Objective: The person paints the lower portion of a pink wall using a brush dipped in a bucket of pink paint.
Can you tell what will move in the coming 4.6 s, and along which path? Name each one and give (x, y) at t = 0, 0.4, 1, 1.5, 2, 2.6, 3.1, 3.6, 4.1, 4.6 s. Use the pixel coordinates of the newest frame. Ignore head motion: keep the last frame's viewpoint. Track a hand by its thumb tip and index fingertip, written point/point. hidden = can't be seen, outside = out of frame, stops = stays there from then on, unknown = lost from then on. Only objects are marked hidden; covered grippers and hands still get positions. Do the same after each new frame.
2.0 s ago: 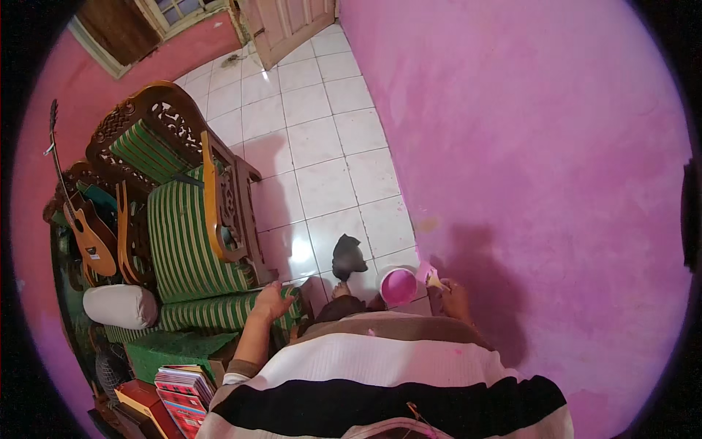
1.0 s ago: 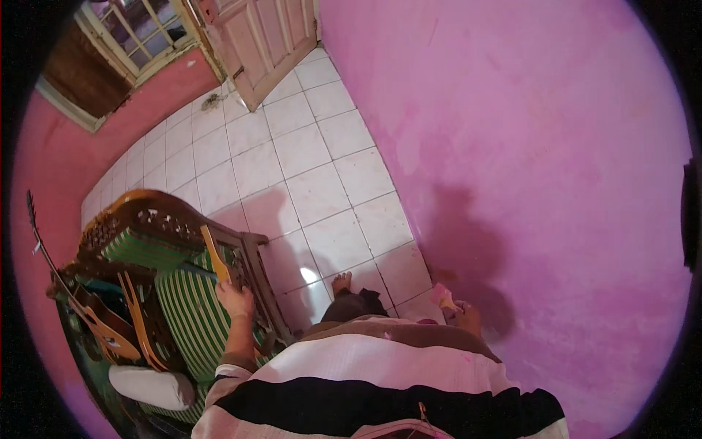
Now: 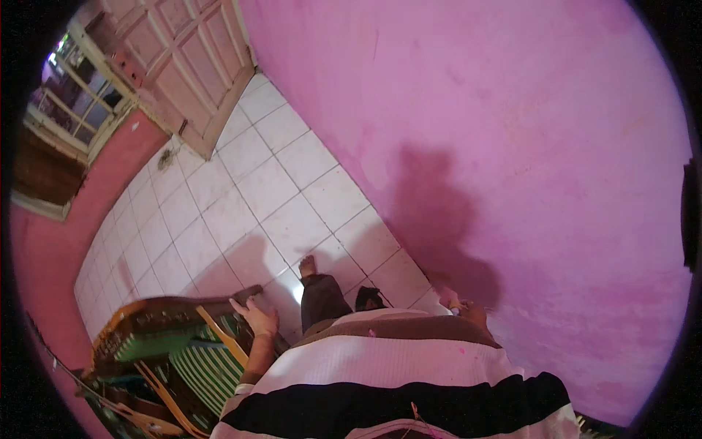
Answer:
paintbrush with wooden handle: (452, 301) (431, 295) (432, 335) (388, 347) (370, 345) (364, 347) (430, 356) (437, 364) (409, 361) (439, 327)
left hand: (273, 309)/(249, 297) (237, 255)/(226, 243) (268, 216)/(262, 218) (285, 176)/(280, 176) (308, 140)/(301, 140) (388, 194)/(379, 191) (427, 267)/(425, 264) (492, 330)/(464, 345) (434, 334)/(428, 333) (374, 331)/(368, 331)
right hand: (458, 311)/(459, 304) (432, 311)/(438, 303) (410, 350)/(420, 348) (388, 351)/(388, 356) (367, 348)/(363, 351) (357, 352)/(358, 352) (414, 358)/(416, 350) (425, 361)/(429, 356) (396, 361)/(393, 358) (433, 328)/(432, 326)

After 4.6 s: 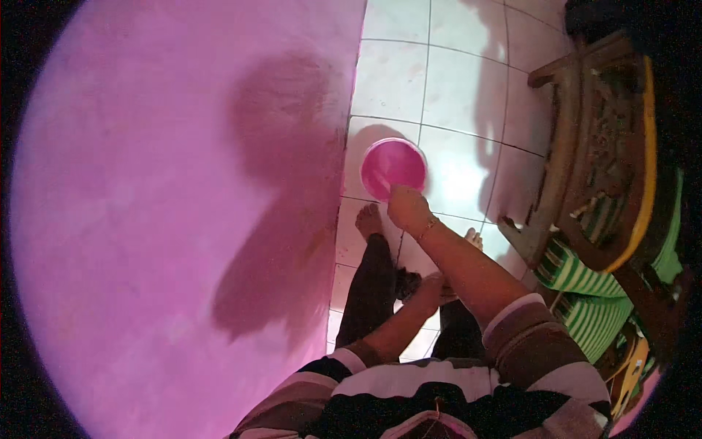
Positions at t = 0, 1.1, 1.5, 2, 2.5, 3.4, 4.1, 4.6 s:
paintbrush with wooden handle: (386, 187) (406, 185) (416, 188) (383, 148) (310, 111) (299, 120) (291, 119) (342, 102)
left hand: (452, 276)/(455, 277) (465, 275)/(464, 281) (464, 276)/(466, 281) (466, 274)/(467, 279) (469, 275)/(465, 273) (463, 273)/(463, 278) stops
right hand: (394, 202)/(393, 197) (425, 195)/(422, 186) (435, 197)/(432, 199) (404, 154)/(399, 149) (335, 121)/(339, 122) (329, 152)/(326, 143) (320, 125)/(313, 114) (356, 109)/(355, 109)

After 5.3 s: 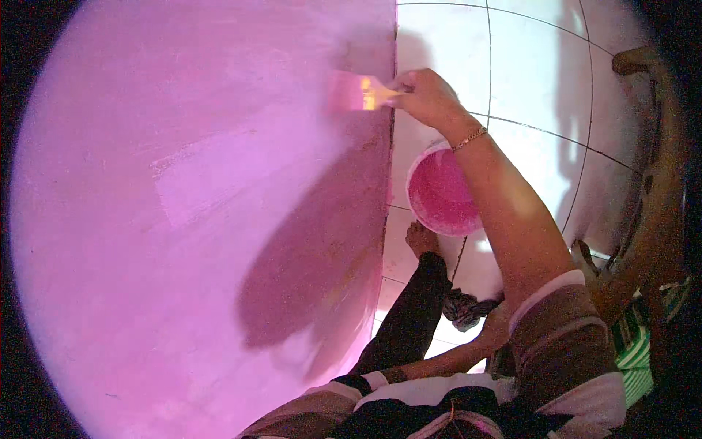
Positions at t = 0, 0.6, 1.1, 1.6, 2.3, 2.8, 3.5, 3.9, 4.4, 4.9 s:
paintbrush with wooden handle: (367, 93) (337, 72) (359, 47) (206, 96) (346, 46) (277, 59) (385, 47) (369, 43) (406, 42) (356, 10)
left hand: (520, 310)/(521, 295) (517, 306)/(519, 299) (515, 308)/(517, 306) (512, 314)/(514, 314) (520, 303)/(518, 309) (517, 305)/(514, 301) (518, 291)/(511, 291) (519, 297)/(503, 278) (472, 296)/(457, 283) (425, 327)/(413, 310)
right hand: (388, 100)/(398, 93) (365, 69)/(376, 66) (362, 50)/(361, 51) (285, 123)/(237, 101) (379, 53)/(363, 49) (330, 72)/(316, 62) (396, 59)/(398, 61) (409, 52)/(395, 47) (432, 43)/(433, 43) (403, 42)/(378, 1)

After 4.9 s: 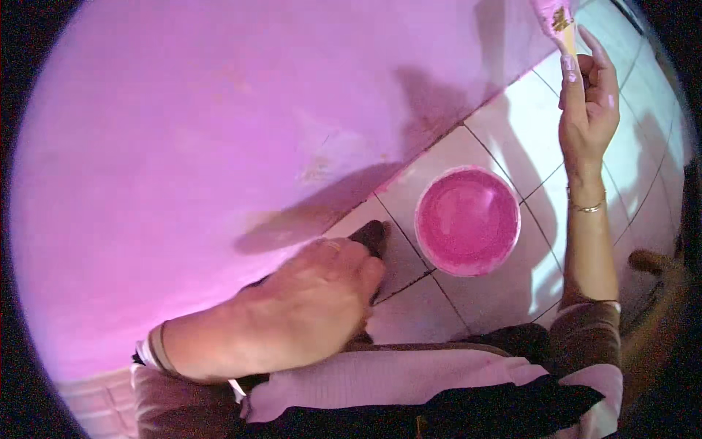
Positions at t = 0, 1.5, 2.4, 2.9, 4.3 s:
paintbrush with wooden handle: (562, 22) outside hidden (456, 108) (473, 109)
left hand: (364, 305)/(365, 276) (364, 312)/(358, 280) (373, 316)/(383, 288) (377, 321)/(385, 290) (374, 336)/(384, 304)

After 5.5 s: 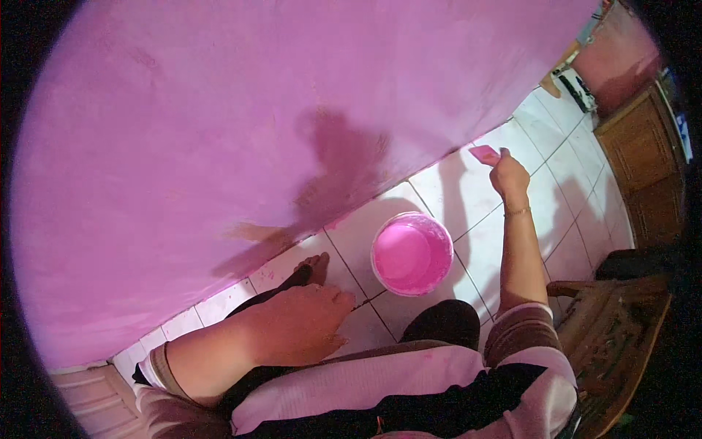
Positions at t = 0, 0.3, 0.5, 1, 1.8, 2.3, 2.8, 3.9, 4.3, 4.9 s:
paintbrush with wooden handle: (488, 157) (482, 131) (491, 111) (487, 144) (530, 51) (461, 154) (506, 6) (409, 248) (404, 250) (439, 259)
left hand: (340, 339)/(340, 310) (327, 340)/(326, 314) (325, 342)/(323, 316) (332, 339)/(331, 314) (342, 339)/(345, 311) (341, 338)/(339, 313) (328, 320)/(323, 293) (303, 338)/(303, 324) (334, 339)/(329, 321) (259, 343)/(257, 321)
right hand: (496, 162)/(496, 163) (483, 130)/(495, 134) (494, 110)/(508, 110) (489, 141)/(505, 146) (532, 77)/(535, 69) (472, 156)/(476, 159) (517, 55)/(517, 15) (418, 247)/(422, 249) (416, 244)/(419, 246) (459, 269)/(454, 263)

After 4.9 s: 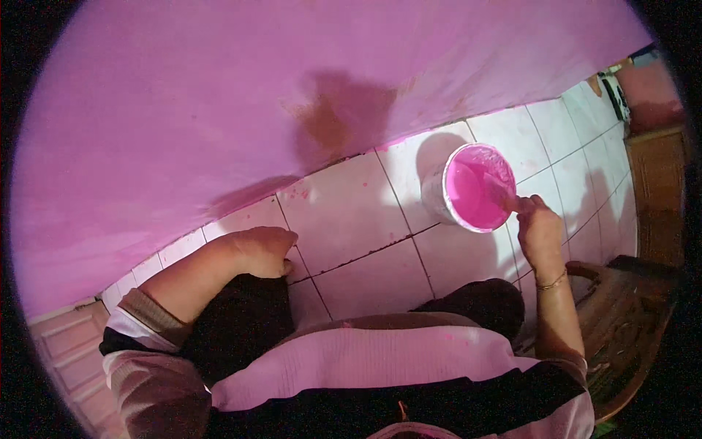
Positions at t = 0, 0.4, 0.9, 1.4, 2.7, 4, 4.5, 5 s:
paintbrush with wooden handle: (507, 200) (503, 206) (503, 209) (472, 191) (341, 161) (337, 151) (341, 167) (357, 136)
left hand: (292, 271)/(290, 244) (298, 274)/(302, 254) (58, 351)/(150, 410) (99, 396)/(123, 394) (277, 295)/(276, 274) (272, 288)/(276, 270) (281, 289)/(284, 270) (280, 284)/(283, 265)
right hand: (525, 214)/(520, 207) (520, 229)/(521, 215) (515, 230)/(515, 226) (484, 226)/(482, 209) (356, 172)/(358, 165) (351, 156)/(358, 153) (371, 174)/(379, 168) (403, 156)/(425, 151)

